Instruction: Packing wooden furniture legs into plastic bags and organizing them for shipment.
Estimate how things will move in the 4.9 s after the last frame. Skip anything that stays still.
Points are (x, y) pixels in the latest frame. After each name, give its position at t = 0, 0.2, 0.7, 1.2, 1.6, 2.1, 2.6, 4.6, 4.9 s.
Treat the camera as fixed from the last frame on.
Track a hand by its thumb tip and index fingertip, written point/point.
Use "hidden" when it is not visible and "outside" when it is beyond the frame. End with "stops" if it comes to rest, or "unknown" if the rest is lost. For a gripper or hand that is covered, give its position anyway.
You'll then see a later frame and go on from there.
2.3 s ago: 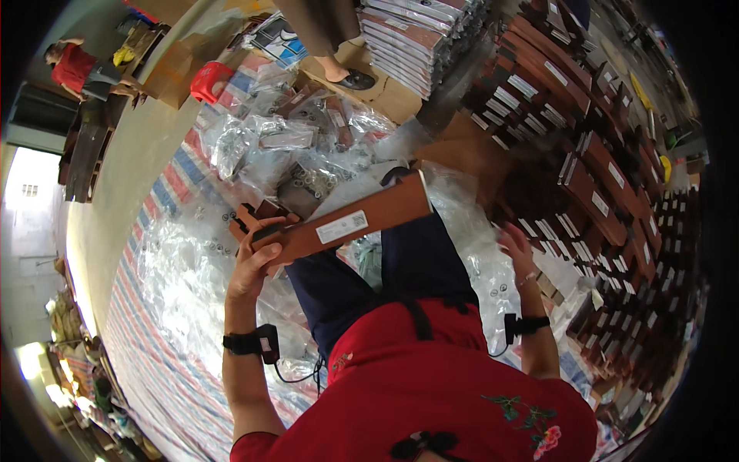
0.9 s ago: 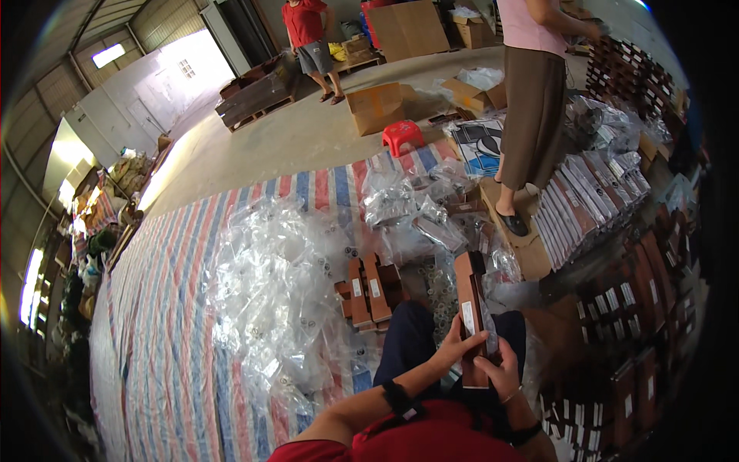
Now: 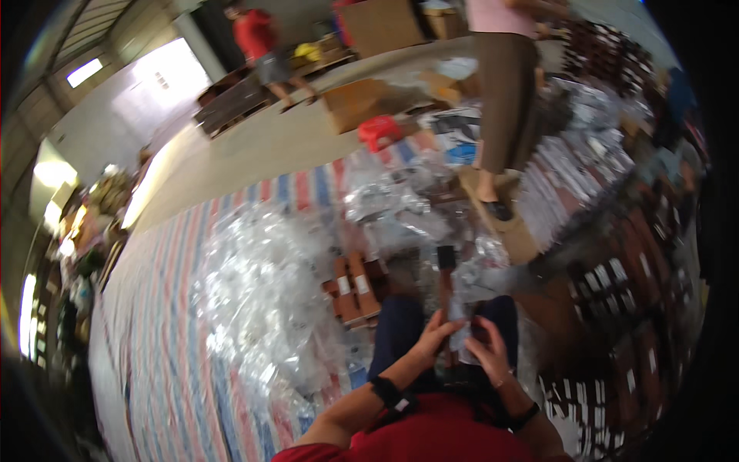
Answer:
bundle of brown wooden legs: (447, 310) (433, 316) (442, 320) (442, 322) (440, 322) (443, 323) (444, 322) (447, 307) (449, 315)
thin plastic wrapping sleeve: (461, 329) (446, 331) (453, 333) (451, 332) (450, 334) (452, 335) (453, 336) (466, 311) (466, 316)
left hand: (460, 323)/(458, 313) (443, 325)/(445, 318) (451, 328)/(451, 320) (452, 330)/(452, 322) (451, 330)/(451, 322) (452, 333)/(454, 323) (452, 333)/(454, 321) (433, 323)/(429, 303) (452, 338)/(453, 325)
right hand: (468, 341)/(474, 322) (451, 345)/(457, 325) (462, 340)/(459, 328) (460, 347)/(458, 335) (461, 356)/(459, 341) (467, 349)/(466, 344) (463, 354)/(464, 342) (465, 364)/(477, 330) (440, 373)/(453, 343)

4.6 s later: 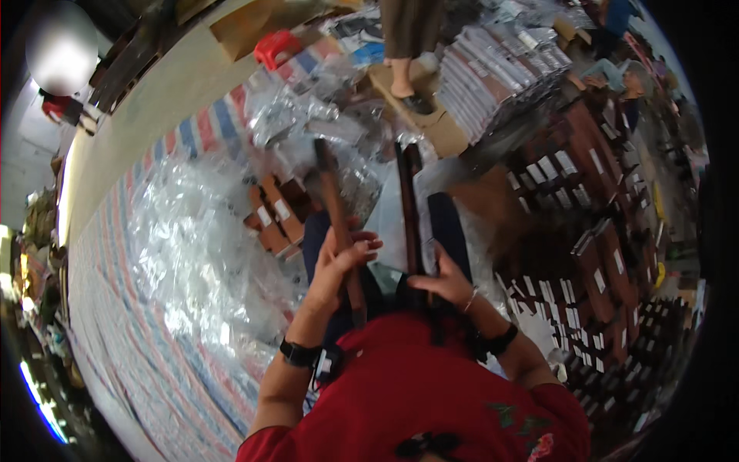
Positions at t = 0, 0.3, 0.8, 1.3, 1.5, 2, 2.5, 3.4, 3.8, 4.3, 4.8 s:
bundle of brown wooden legs: (372, 225) (378, 232) (357, 239) (353, 248) (368, 245) (357, 251) (346, 245) (381, 242) (377, 222) (264, 207) (270, 224)
thin plastic wrapping sleeve: (396, 225) (397, 229) (394, 228) (374, 239) (386, 240) (392, 264) hidden hidden hidden hidden hidden
left hand: (359, 247)/(351, 224) (386, 257)/(384, 242) (361, 248)/(369, 240) (363, 257)/(372, 248) (373, 254)/(383, 247) (358, 272)/(366, 252) (358, 264)/(365, 240) (397, 265)/(393, 238) (390, 267)/(371, 235) (261, 239)/(248, 215) (258, 240)/(252, 219)
right hand: (408, 284)/(413, 243) (384, 297)/(391, 260) (389, 274)/(388, 249) (391, 277)/(390, 272) (404, 275)/(399, 270) (426, 284)/(417, 283) (485, 303)/(499, 297) (376, 237)/(381, 214) (375, 209)/(374, 195) (415, 211)/(413, 196) (418, 215)/(419, 206)

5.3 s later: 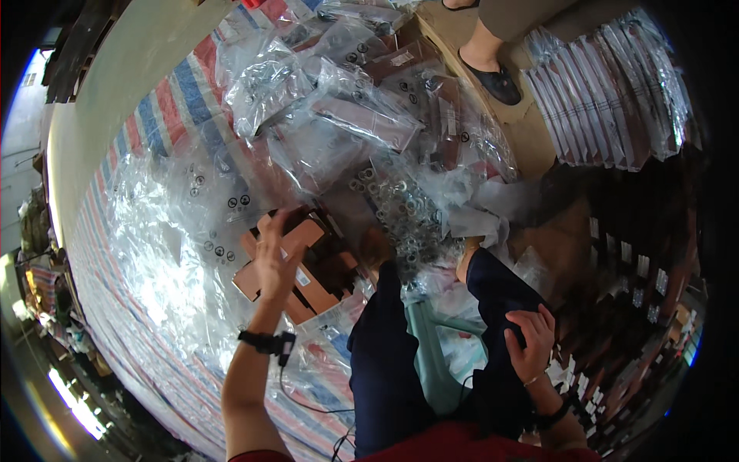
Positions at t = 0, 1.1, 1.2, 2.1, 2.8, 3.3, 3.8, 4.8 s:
bundle of brown wooden legs: (365, 122) (367, 121) (364, 122) (465, 312) (469, 442) (469, 439) (471, 459) (458, 441)
clear printed plastic bag: (367, 115) (368, 117) (367, 118) (494, 307) (479, 432) (490, 430) (495, 446) (492, 431)
thin plastic wrapping sleeve: hidden hidden hidden (427, 270) (461, 404) (463, 391) (467, 412) (443, 394)
left hand: (304, 247)/(284, 213) (378, 131)/(379, 143) (375, 130)/(378, 138) (427, 355)/(425, 312) (449, 400)/(458, 384) (480, 420)/(482, 390) outside/(450, 400) outside/(306, 444)
right hand: (509, 331)/(513, 317) (520, 340)/(519, 331) (520, 340)/(518, 331) (510, 344)/(509, 292) (514, 402)/(521, 384) (510, 425)/(514, 385) (516, 426)/(532, 384) (520, 419)/(534, 377)

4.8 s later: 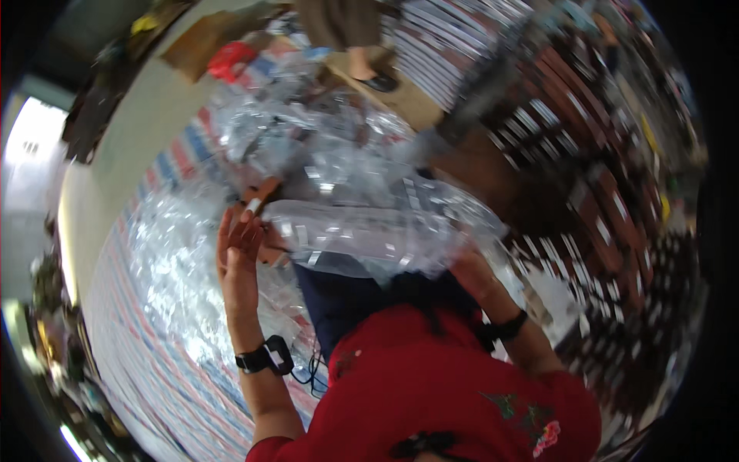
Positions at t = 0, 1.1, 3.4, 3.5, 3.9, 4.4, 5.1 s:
bundle of brown wooden legs: (352, 234) (299, 209) (320, 246) (326, 243) (357, 217) (356, 230) (345, 225)
clear printed plastic bag: (387, 229) (446, 257) hidden hidden hidden hidden hidden
thin plastic wrapping sleeve: (352, 234) (312, 207) (326, 249) (334, 246) (363, 218) (371, 227) (399, 197)
left hand: (232, 245)/(234, 212) (255, 197)/(271, 185) (285, 224)/(301, 221) (287, 223)/(303, 220) (345, 251)/(350, 252) (315, 207)/(342, 187) (290, 216)/(301, 210)
right hand: (453, 257)/(447, 221) (497, 288)/(493, 287) (364, 284)/(353, 239) (367, 281)/(358, 241) (408, 247)/(385, 242) (417, 262)/(369, 268) (412, 245)/(419, 207)

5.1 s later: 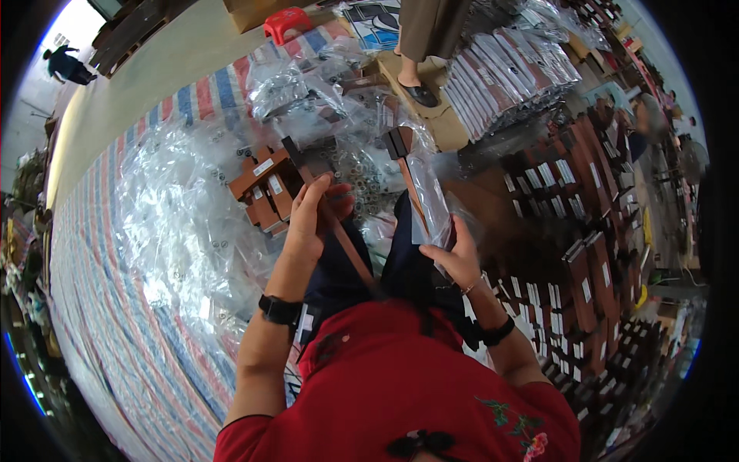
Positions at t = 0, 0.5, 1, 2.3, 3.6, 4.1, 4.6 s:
bundle of brown wooden legs: (372, 208) (393, 218) (392, 221) (366, 223) (333, 206) (316, 192) (265, 187)
thin plastic wrapping sleeve: (427, 202) (412, 206) (408, 212) (377, 212) hidden hidden hidden
left hand: (327, 178)/(337, 177) (379, 179)/(388, 184) (384, 188)/(386, 189) (356, 185)/(367, 184) (321, 170)/(317, 175) (303, 193)/(307, 186) (261, 212)/(247, 189)
right hand: (424, 249)/(441, 218) (410, 259)/(423, 222) (419, 249)/(414, 226) (409, 229)/(402, 228) (378, 269)/(387, 218) (373, 238)/(370, 221) (413, 198)/(413, 179)

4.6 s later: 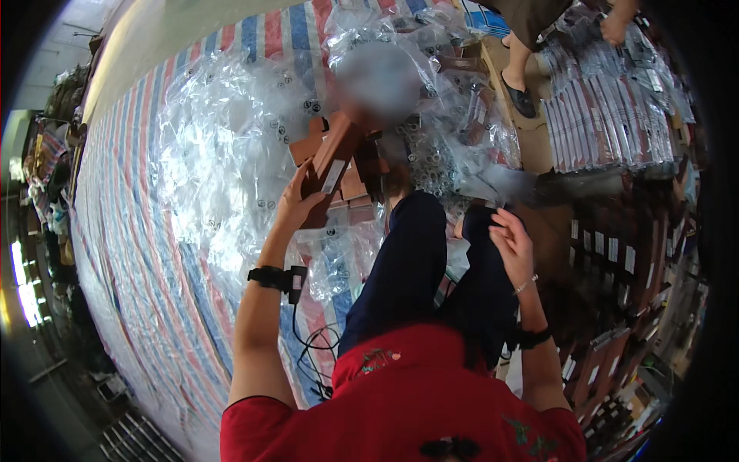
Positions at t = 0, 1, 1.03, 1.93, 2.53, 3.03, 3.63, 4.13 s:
bundle of brown wooden legs: (331, 169) (348, 179) (350, 174) (340, 172) stops
bagged set of brown wooden legs: (477, 112) (477, 112) (477, 112) (472, 113) (491, 115) (492, 153) (446, 223) (466, 266)
left hand: (321, 196)/(309, 164) (344, 175)/(349, 163) (354, 170)/(359, 160) (412, 202)/(422, 195) (424, 202)/(431, 185) (462, 163)/(478, 174) (436, 210)/(452, 198) (445, 273)/(460, 257)
right hand: (491, 235)/(498, 212) (509, 241)/(507, 232) (509, 241)/(507, 233) (445, 145)/(471, 148) (487, 153)/(482, 155) (489, 249)/(498, 222) (479, 274)/(472, 255) (596, 190)/(558, 133)

